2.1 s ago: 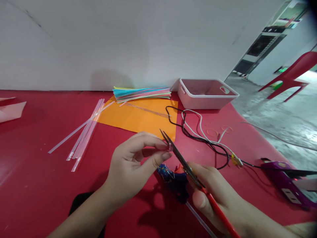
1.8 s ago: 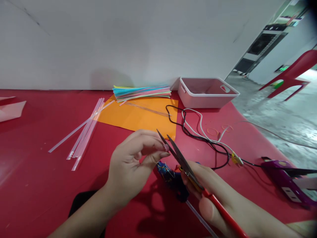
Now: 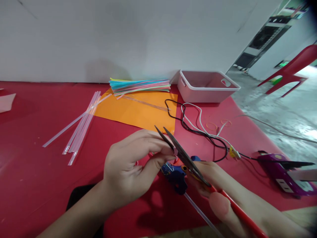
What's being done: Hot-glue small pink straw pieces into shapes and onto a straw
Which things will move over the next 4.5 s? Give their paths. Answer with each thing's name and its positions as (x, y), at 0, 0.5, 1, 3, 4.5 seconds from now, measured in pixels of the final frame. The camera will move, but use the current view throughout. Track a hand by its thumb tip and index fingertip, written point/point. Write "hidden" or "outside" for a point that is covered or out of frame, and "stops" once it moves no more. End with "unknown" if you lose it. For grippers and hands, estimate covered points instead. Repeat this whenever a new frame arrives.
left hand: (164, 154)/(175, 158) (165, 158)/(178, 158) (166, 154)/(176, 158) (163, 155)/(172, 160) (164, 153)/(169, 161)
right hand: (201, 197)/(200, 198) (228, 216)/(199, 195) unknown

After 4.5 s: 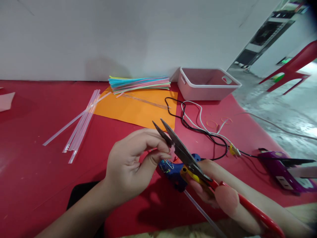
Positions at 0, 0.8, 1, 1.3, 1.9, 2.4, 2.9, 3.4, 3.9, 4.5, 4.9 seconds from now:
scissors with red and yellow handles: hidden (203, 152) (203, 154) (199, 163) (202, 171) (155, 121) stops
small pink straw piece: (172, 151) (148, 130) hidden hidden hidden hidden hidden hidden hidden hidden hidden
left hand: (164, 150)/(168, 158) (148, 133)/(145, 133) (129, 142)/(130, 147) (145, 140)/(142, 126) (114, 124)/(103, 110) (105, 162)/(106, 157) (141, 183)/(131, 161) (126, 115)/(132, 118) (128, 143)/(127, 141) (121, 130)/(121, 131) (123, 137)/(125, 138)

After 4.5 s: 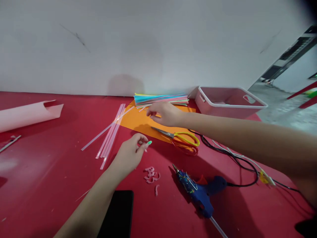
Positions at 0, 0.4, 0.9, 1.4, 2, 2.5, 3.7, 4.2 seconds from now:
blue hot glue gun: (199, 192) (199, 192) (199, 192) (199, 192) (199, 192) (199, 192) (233, 188) (214, 206)
long pink straw: hidden hidden hidden (139, 104) (158, 166) outside (158, 219) (163, 203)
left hand: (147, 143)/(146, 143) (147, 149)/(149, 150) (148, 145)/(148, 153) (148, 149)/(147, 146) (146, 162)/(153, 159) (183, 198)/(177, 208) (175, 175)/(169, 181) (179, 181)/(172, 189)
right hand: (152, 116)/(148, 117) (160, 108)/(159, 105) (151, 105)/(152, 100) (149, 101)/(149, 98) (165, 153)/(161, 153) (186, 190)/(180, 190) (217, 184)/(216, 177) (208, 192)/(205, 189)

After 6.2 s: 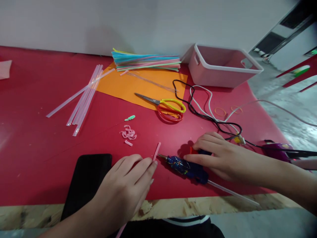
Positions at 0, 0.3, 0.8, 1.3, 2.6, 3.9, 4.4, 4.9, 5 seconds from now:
blue hot glue gun: (188, 168) (187, 168) (188, 167) (189, 164) (211, 144) (193, 153) (194, 151) (200, 153) (202, 153)
long pink straw: (154, 159) (154, 159) (154, 159) (154, 158) (147, 182) (142, 164) (142, 164) (138, 170) (137, 171)
left hand: (149, 175)/(158, 165) (149, 176)/(157, 166) (149, 176)/(157, 166) (149, 177)/(157, 166) (159, 151)/(161, 151) (159, 142)/(157, 147) (159, 142)/(158, 145) (162, 140)/(156, 142) (161, 140)/(156, 143)
right hand: (203, 158)/(184, 160) (198, 157)/(183, 158) (196, 155)/(181, 156) (196, 153)/(181, 153) (199, 148)/(199, 137) (188, 148)/(185, 143) (190, 145)/(187, 141) (192, 150)/(187, 142) (194, 152)/(188, 143)

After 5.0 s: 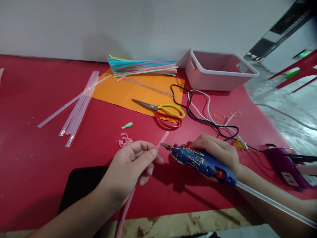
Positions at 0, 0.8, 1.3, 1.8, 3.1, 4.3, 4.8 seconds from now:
left hand: (161, 151)/(155, 153) (163, 155)/(156, 156) (163, 154)/(156, 156) (162, 154)/(154, 156) (166, 155)/(159, 159) (163, 157)/(160, 160) (164, 157)/(160, 159)
right hand: (196, 162)/(189, 152) (199, 166)/(197, 155) (199, 164)/(198, 157) (199, 160)/(199, 156) (198, 160)/(195, 152) (197, 158)/(191, 154) (198, 156)/(195, 149)

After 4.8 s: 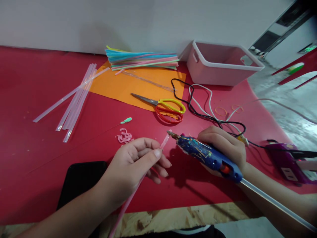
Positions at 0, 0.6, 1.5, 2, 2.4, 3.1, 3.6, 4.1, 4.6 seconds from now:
blue hot glue gun: (210, 157) (208, 164) (207, 135) (177, 101) (176, 126) (200, 137) (194, 152) (188, 148) (180, 137)
long pink straw: (139, 182) (141, 180) (142, 186) (120, 192) (106, 180) (123, 191) (156, 143) (153, 138) (126, 183)
left hand: (164, 152)/(159, 154) (166, 152)/(161, 152) (169, 151)/(157, 156) (137, 135)/(136, 140) (127, 124)/(126, 126) (151, 141)/(150, 144) (155, 146)/(154, 149) (151, 140)/(151, 144) (145, 137)/(145, 139)
right hand: (199, 151)/(196, 144) (199, 154)/(192, 149) (197, 134)/(197, 129) (176, 112)/(181, 108) (178, 135)/(182, 132) (193, 136)/(189, 132) (198, 145)/(187, 141) (189, 142)/(181, 137) (183, 130)/(175, 128)

